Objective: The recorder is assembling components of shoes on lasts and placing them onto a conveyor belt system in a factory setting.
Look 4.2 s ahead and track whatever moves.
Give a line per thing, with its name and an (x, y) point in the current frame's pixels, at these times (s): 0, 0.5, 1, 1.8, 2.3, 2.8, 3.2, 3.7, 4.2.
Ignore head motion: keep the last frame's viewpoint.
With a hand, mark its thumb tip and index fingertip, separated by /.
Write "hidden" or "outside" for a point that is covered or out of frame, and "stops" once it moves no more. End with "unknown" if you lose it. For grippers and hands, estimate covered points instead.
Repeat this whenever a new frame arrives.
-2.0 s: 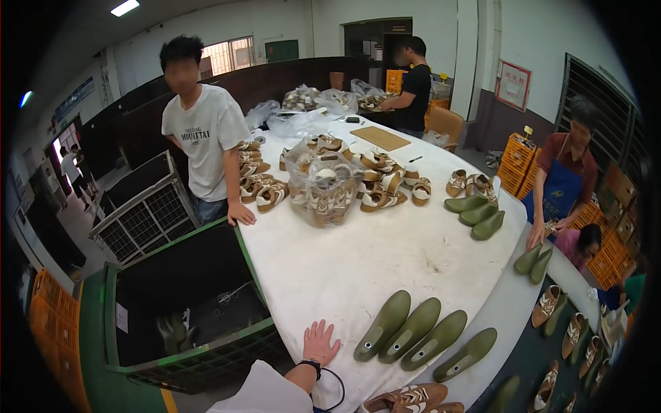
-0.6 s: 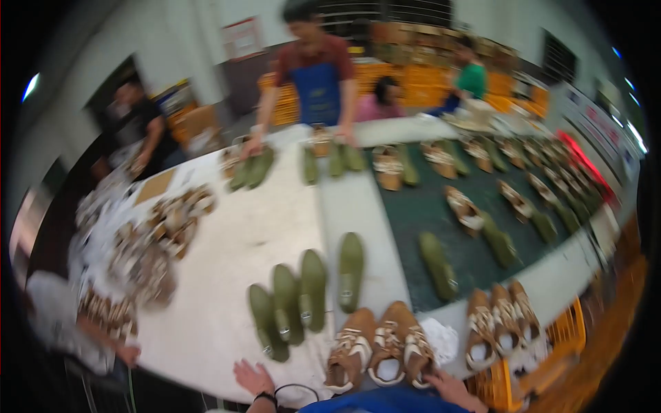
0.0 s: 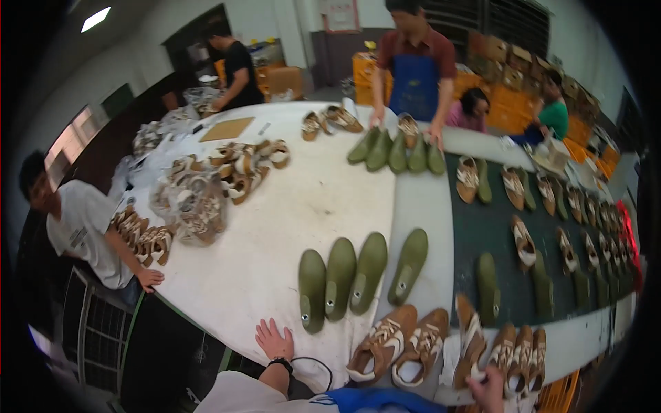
brown sneaker with white stripes: (470, 341) (527, 181) (461, 227) (475, 238) stops
left hand: (287, 330)/(273, 319) (275, 330)/(261, 321) (268, 332)/(255, 323) (286, 332)/(269, 323) (285, 329)/(268, 320) (290, 331)/(272, 322) (235, 143)/(218, 126) (256, 78)/(243, 67) (346, 270)/(354, 247)
right hand: (467, 378)/(479, 365) (506, 213)/(516, 213) (457, 256)/(463, 242) (420, 360)/(427, 336) (417, 361)/(411, 339) (413, 361)/(415, 335) (419, 357)/(421, 334) (414, 361)/(416, 339) (411, 358)/(415, 337)

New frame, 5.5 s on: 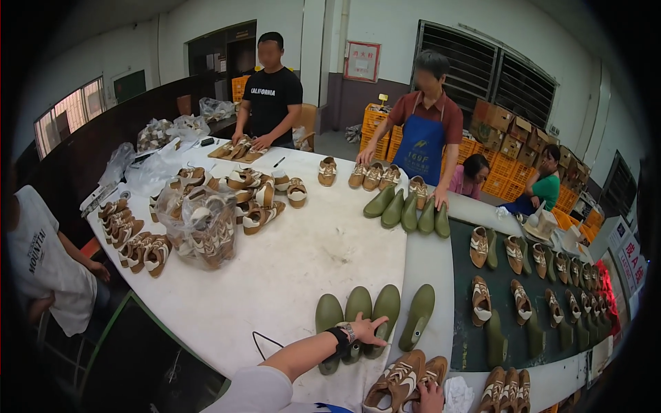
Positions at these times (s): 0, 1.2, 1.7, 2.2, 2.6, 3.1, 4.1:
left hand: (384, 345)/(387, 319) (391, 341)/(398, 306) (405, 305)/(416, 268) (370, 358)/(370, 329) (374, 357)/(377, 328) (367, 346)/(369, 321) (354, 346)/(347, 331)
right hand: (416, 402)/(422, 382) (412, 400)/(417, 381) (409, 396)/(414, 379) (409, 395)/(414, 376) (409, 397)/(415, 376) (373, 351)/(383, 333) (366, 349)/(379, 328)

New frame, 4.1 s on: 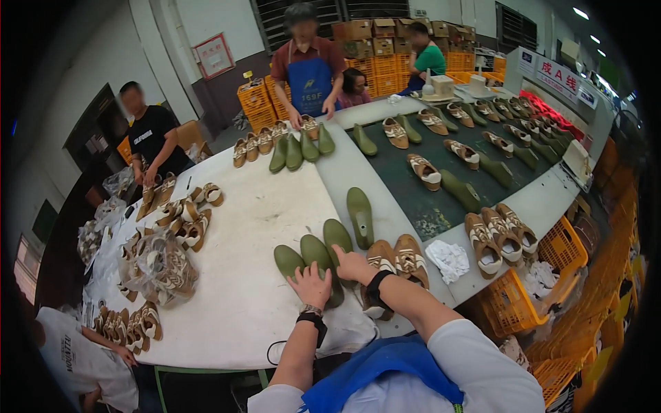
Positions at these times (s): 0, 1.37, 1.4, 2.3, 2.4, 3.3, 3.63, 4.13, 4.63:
green shoe last: (360, 217) (379, 204) stops
green shoe last: (340, 248) (362, 218) stops
left hand: (328, 272)/(314, 264) (301, 325)/(285, 328) (300, 325)/(285, 327) (302, 321)/(286, 325) (300, 322)/(284, 326) (315, 324)/(297, 322) (372, 367)/(377, 359) (359, 373)/(360, 374) (350, 377)/(346, 383)
right hand: (339, 267)/(337, 244) (390, 227)/(381, 206) (388, 229)/(379, 207) (376, 144)/(368, 121) (399, 204)/(386, 184) (447, 321)/(435, 310) (457, 331)/(449, 322) (470, 334)/(465, 328) (469, 331)/(467, 330)

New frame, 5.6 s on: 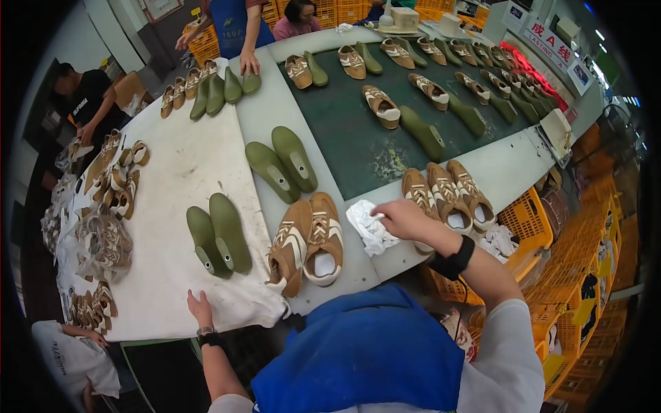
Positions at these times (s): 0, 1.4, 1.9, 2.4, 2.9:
brown sneaker with white stripes: (448, 197) (448, 197) (448, 197) (450, 198) (344, 116)
green shoe last: (294, 158) (358, 138) (372, 143) stops
left hand: (201, 290)/(191, 288) (210, 298)/(197, 303) (208, 291)/(195, 296) (207, 288)/(194, 293) (213, 298)/(199, 302)
right hand: (385, 222)/(377, 221) (371, 161)/(368, 137) (430, 199)/(423, 187) (460, 229)/(463, 219) (348, 131)/(351, 129)

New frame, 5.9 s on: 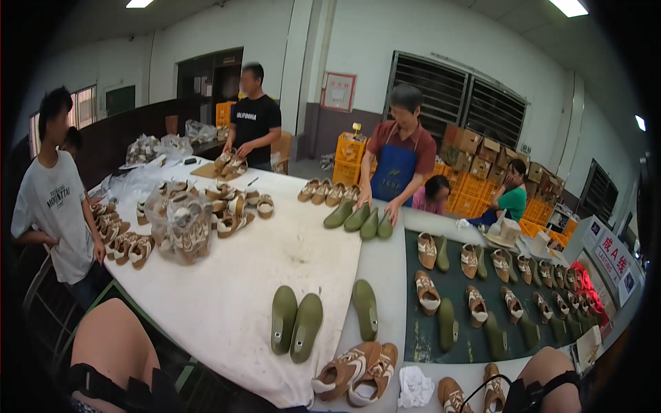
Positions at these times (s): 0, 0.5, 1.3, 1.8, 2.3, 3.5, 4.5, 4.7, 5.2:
green shoe last: (365, 309) (365, 309) (365, 309) (365, 309) (365, 309) (376, 302) (390, 310) stops
green shoe last: (306, 327) (306, 327) (306, 327) (306, 327) (306, 327) (353, 306) (368, 309) stops
green shoe last: (283, 319) (283, 319) (283, 319) (283, 319) (283, 319) (334, 289) (348, 302) stops

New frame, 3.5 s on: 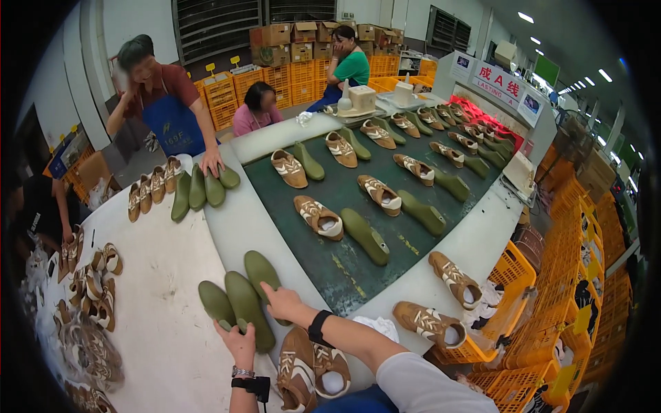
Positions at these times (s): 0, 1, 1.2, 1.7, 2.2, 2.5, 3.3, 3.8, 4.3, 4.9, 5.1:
brown sneaker with white stripes: (296, 372) (295, 362) (300, 366) (302, 371) (298, 376) (254, 389) (263, 389) stops
brown sneaker with white stripes: (429, 324) (429, 324) (426, 325) (429, 312) (452, 282) (447, 284) (413, 289) (356, 325) (352, 319) (359, 328) (351, 332)
brown sneaker with white stripes: (454, 279) (454, 279) (454, 279) (454, 279) hidden hidden (395, 289) (369, 315) (352, 312) (352, 320) (371, 326)
green shoe last: (266, 284) (285, 284) stops
green shoe last: (248, 309) (264, 300) stops
green shoe last: (218, 308) (241, 311) stops
left hand: (249, 326)/(239, 328) (308, 372)/(286, 351) (310, 377)/(289, 353) (310, 379)/(285, 361) (321, 411)/(304, 406) outside (287, 409)/(269, 401) outside outside outside outside
right hand: (270, 307)/(263, 282) (417, 301)/(418, 280) (429, 321)/(433, 301) (431, 318)/(434, 288) (449, 282)/(452, 269) (443, 289)/(448, 271) (421, 296)/(422, 271) (365, 348)/(358, 313) (373, 342)/(352, 312) (392, 352)/(377, 331) (393, 369)/(380, 352)

